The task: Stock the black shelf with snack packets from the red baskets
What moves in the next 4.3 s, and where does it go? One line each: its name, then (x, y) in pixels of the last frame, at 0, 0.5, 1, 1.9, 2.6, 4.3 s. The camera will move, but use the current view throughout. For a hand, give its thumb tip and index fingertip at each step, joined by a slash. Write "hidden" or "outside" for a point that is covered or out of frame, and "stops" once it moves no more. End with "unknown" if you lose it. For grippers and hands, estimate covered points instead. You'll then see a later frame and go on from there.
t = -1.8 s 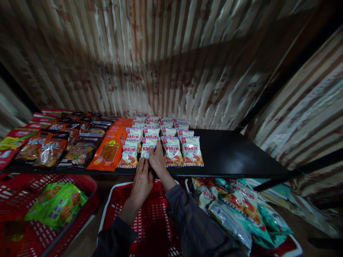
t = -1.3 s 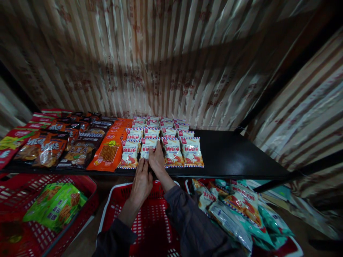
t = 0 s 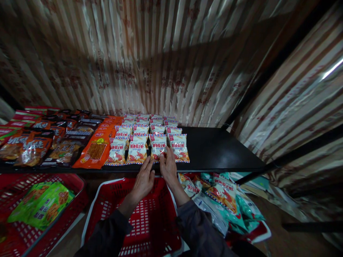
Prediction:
left hand: (153, 171)/(155, 159) (153, 170)/(156, 157) (152, 171)/(155, 157) (179, 162)/(175, 151) (177, 158)/(175, 147) unknown
right hand: (162, 155)/(166, 147) (161, 154)/(164, 147) (160, 155)/(163, 148) (190, 144)/(189, 141) (184, 138)/(178, 137) (159, 232)/(156, 238)

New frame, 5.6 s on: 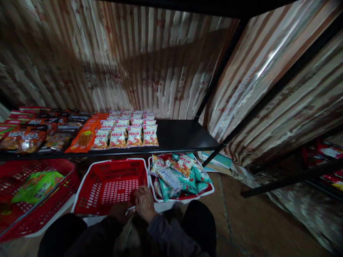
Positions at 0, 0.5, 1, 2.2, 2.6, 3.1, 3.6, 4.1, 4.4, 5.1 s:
white snack packet with blue label and striped edges: (169, 178) (169, 178) (169, 178) hidden (169, 184) (171, 182) (171, 182) (170, 181) (170, 173) (173, 185)
left hand: (132, 208)/(132, 209) (132, 209)/(133, 208) (133, 209)/(132, 208) (151, 167)/(152, 168) (156, 169)/(154, 164) (156, 168)/(156, 161) (152, 166)/(153, 163) (153, 173)/(151, 165) (152, 169)/(152, 164) (156, 184)/(157, 182)
right hand: (138, 199)/(133, 197) (137, 198)/(133, 199) (137, 197)/(134, 198) (159, 172)/(156, 169) (163, 171)/(162, 167) (172, 154)/(170, 152) (166, 162)/(164, 157) (163, 173)/(159, 167) (166, 164)/(163, 161) (167, 161)/(164, 159)

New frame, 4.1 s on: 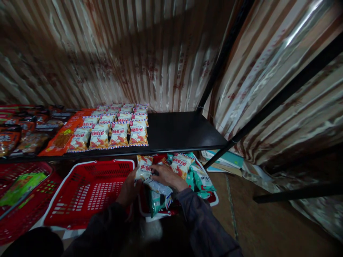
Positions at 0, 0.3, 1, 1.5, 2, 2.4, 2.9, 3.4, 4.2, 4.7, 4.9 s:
white and orange snack packet with striped edges: (144, 168) (144, 167) (138, 174) (151, 179) (148, 175) (144, 171) (143, 170) (146, 170) (146, 170) (144, 175) (140, 177)
white snack packet with blue label and striped edges: (160, 189) (160, 180) (162, 195) (167, 199) (160, 187) (156, 181) (154, 180) (157, 179) (156, 179) (159, 179) (155, 181)
left hand: (139, 179)/(139, 168) (138, 174)/(139, 167) (133, 199)/(135, 196) (152, 202)/(155, 200) (145, 196)/(150, 192) (142, 194)/(146, 179) (140, 194)/(146, 183) (147, 188)/(146, 181) (141, 193)/(147, 180) (138, 193)/(138, 187) (134, 187)/(134, 183)
right hand: (152, 178)/(148, 171) (155, 167)/(152, 164) (157, 163)/(154, 161) (168, 156)/(165, 154) (158, 194)/(161, 179) (156, 189)/(159, 177) (154, 189)/(159, 178) (154, 189)/(159, 178) (154, 188)/(161, 179) (157, 187)/(162, 177) (157, 189)/(163, 177)

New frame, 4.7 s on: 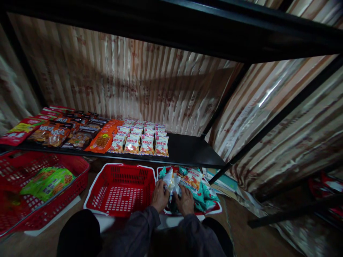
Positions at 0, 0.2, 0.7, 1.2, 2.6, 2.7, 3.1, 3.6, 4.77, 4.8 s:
white and orange snack packet with striped edges: (168, 180) (164, 182) (170, 185) (172, 185) (166, 187) (166, 188) (174, 189) (170, 186) (167, 184) (168, 184)
left hand: (167, 191)/(167, 186) (164, 187)/(162, 184) (169, 188)/(168, 185) (174, 179)/(172, 179) (159, 175)/(158, 177) (159, 176)/(158, 178) (163, 186)/(162, 187) (165, 188)/(165, 190) (158, 177)/(158, 174) (159, 174)/(159, 172)
right hand: (176, 192)/(179, 185) (178, 192)/(181, 184) (177, 180)/(176, 177) (178, 190)/(178, 176) (181, 178)/(179, 182) (181, 178)/(179, 182) (181, 169)/(180, 175) (168, 165)/(168, 169) stops

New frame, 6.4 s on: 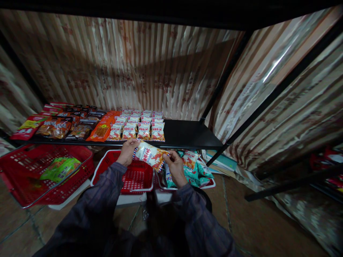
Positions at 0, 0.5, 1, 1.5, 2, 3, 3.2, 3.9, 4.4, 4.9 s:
white and orange snack packet with striped edges: (150, 155) (151, 154) (160, 151) (158, 151) (156, 146) (154, 159) (155, 156) (152, 151) stops
left hand: (142, 141)/(138, 143) (144, 139)/(140, 142) (148, 143)/(147, 144) (149, 142)/(147, 143) (148, 141)/(149, 142) (153, 145)/(154, 146) (154, 149)/(156, 148) (150, 151)/(150, 151) (148, 147)/(148, 148) (150, 148)/(150, 146)
right hand: (164, 155)/(166, 156) (165, 155)/(165, 156) (170, 156)/(170, 158) (165, 160)/(168, 160) (167, 160)/(165, 158) (165, 146)/(162, 147) (166, 144)/(165, 145) (165, 147)/(164, 147) (159, 157)/(159, 156) (160, 159)/(161, 149)

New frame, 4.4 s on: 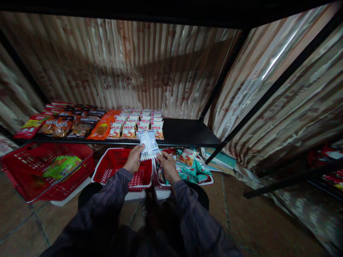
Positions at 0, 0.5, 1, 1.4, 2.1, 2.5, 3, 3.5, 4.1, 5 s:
white and orange snack packet with striped edges: (150, 145) (149, 147) (152, 148) (153, 147) (159, 148) (167, 147) (173, 136) (178, 130) (178, 126) (175, 119)
left hand: (146, 144)/(147, 145) (148, 144)/(148, 143) (146, 146)/(149, 145) (145, 148)/(144, 147) (156, 154)/(153, 151) (166, 148)/(163, 149) (172, 134)/(169, 136) (177, 125)/(175, 128) (177, 123)/(176, 127) (175, 121)/(173, 119)
right hand: (157, 153)/(157, 153) (158, 156)/(159, 146) (148, 157)/(152, 146) (158, 153)/(159, 147) (163, 150)/(162, 148) (172, 149)/(171, 146) (178, 138)/(176, 138) (181, 131)/(180, 132) (182, 130)/(180, 131) (177, 122)/(177, 123)

